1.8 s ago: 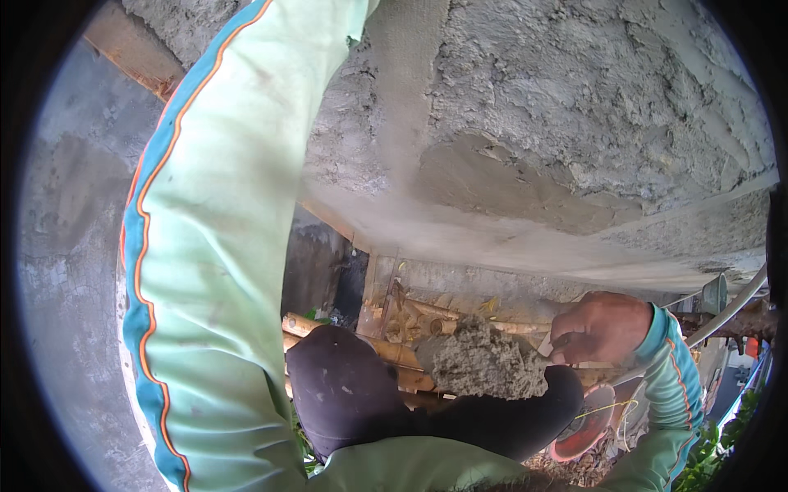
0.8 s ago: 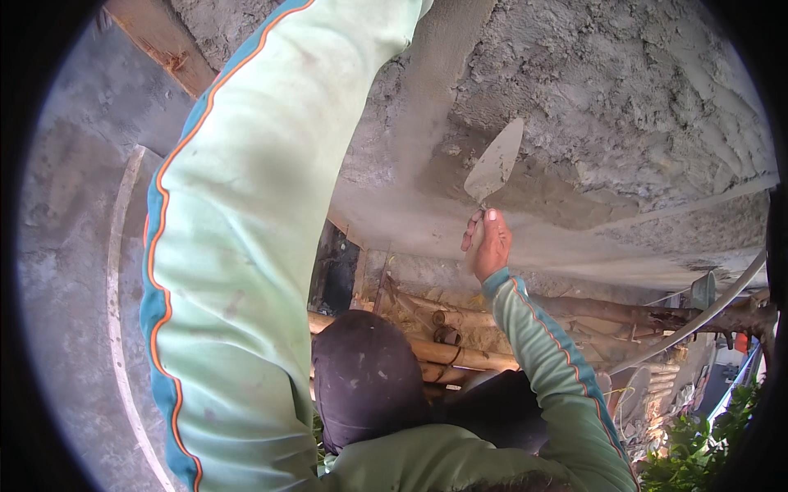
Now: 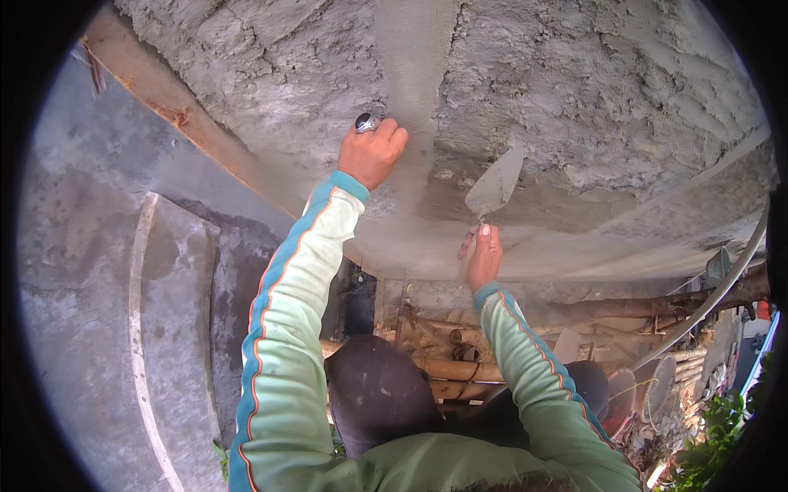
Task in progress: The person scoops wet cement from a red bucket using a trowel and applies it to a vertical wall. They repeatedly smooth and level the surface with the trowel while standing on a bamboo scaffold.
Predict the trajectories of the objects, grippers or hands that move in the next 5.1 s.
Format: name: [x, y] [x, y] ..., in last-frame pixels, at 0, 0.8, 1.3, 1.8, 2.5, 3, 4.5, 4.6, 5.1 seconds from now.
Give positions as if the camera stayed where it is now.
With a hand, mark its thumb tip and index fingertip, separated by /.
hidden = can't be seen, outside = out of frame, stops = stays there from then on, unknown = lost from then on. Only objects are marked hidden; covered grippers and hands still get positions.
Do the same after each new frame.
pointed steel trowel with wooden handle: [490, 197] [420, 191] [412, 171] [404, 212] [392, 217] [375, 203] [430, 155] [422, 142] [386, 162]
left hand: [392, 143]/[390, 147] [355, 412]/[330, 356] [404, 312]/[393, 268] [392, 344]/[386, 310] [389, 350]/[380, 314] [393, 349]/[384, 312] [392, 347]/[384, 312] [393, 348]/[385, 313] [411, 346]/[402, 312]
right hand: [486, 224]/[473, 231] [411, 210]/[407, 218] [398, 201]/[396, 207] [393, 233]/[395, 235] [388, 236]/[387, 243] [354, 216]/[351, 220] [407, 165]/[393, 178] [401, 156]/[388, 171] [382, 186]/[379, 198]

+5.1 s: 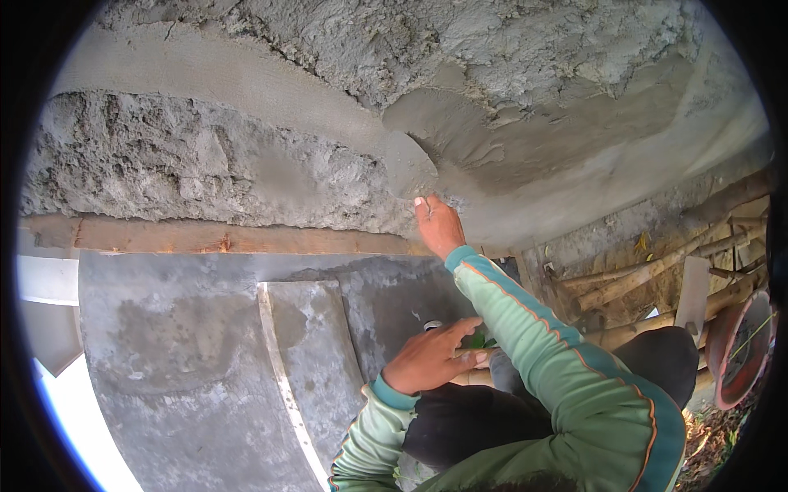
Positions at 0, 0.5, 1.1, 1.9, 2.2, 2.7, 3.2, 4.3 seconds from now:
pointed steel trowel with wooden handle: [411, 175] [435, 181] [484, 145] [441, 171] [470, 196] [400, 186] [391, 202] [420, 195]
left hand: [483, 357]/[475, 320] [479, 353]/[471, 326] [472, 358]/[464, 331] [469, 359]/[462, 332] [467, 358]/[460, 332] [477, 356]/[471, 332] [481, 353]/[475, 327] [482, 353]/[476, 327]
right hand: [418, 200]/[426, 210] [441, 200]/[448, 207] [475, 168]/[477, 180] [431, 190]/[434, 203] [455, 200]/[446, 212] [399, 205]/[408, 216] [412, 211]/[425, 215] [422, 218]/[426, 236]

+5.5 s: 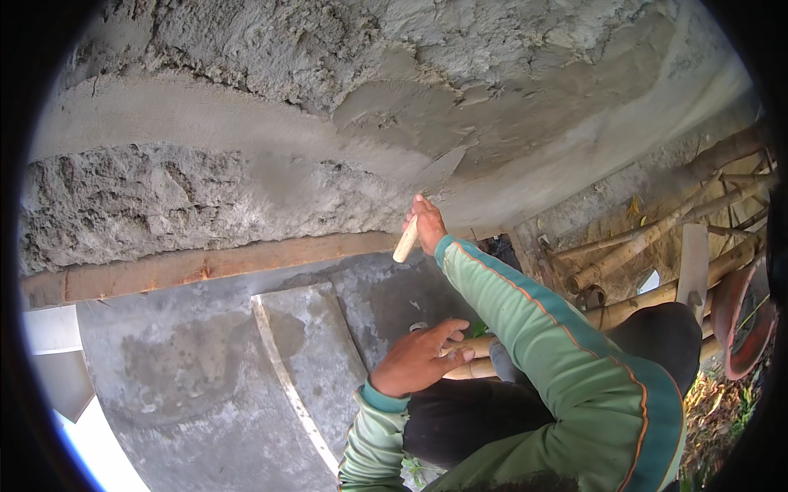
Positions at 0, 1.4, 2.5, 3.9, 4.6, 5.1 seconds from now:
pointed steel trowel with wooden handle: [431, 181] [389, 188] [404, 180] [739, 335] [729, 323] [738, 344]
left hand: [471, 352]/[462, 328] [469, 369]/[462, 350] [473, 370]/[466, 350] [147, 91]/[76, 141] [141, 87]/[74, 129] [149, 93]/[82, 134]
right hand: [418, 197]/[410, 209] [381, 197]/[369, 220] [395, 189]/[387, 207] [740, 345]/[739, 349] [729, 332]/[727, 343] [728, 364]/[723, 368]

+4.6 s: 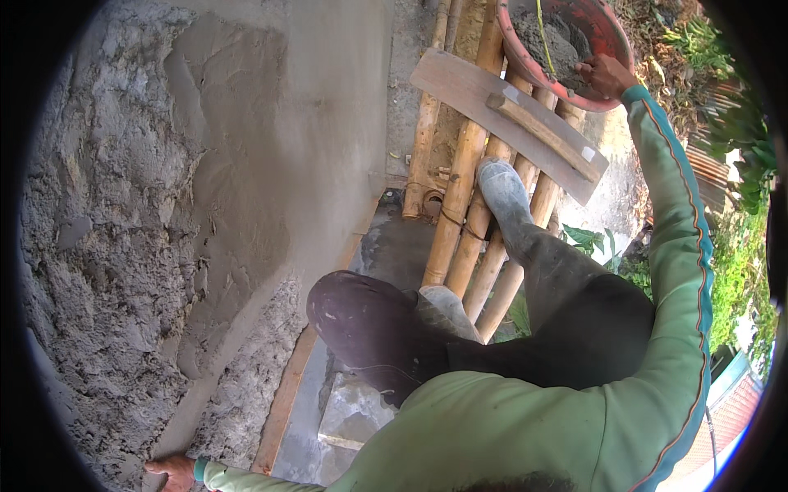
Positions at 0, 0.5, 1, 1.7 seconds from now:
pointed steel trowel with wooden handle: [566, 61] [597, 64] [654, 69] [385, 346]
right hand: [575, 68]/[587, 74] [609, 90]/[610, 96] [676, 109]/[676, 107] [362, 348]/[354, 298]

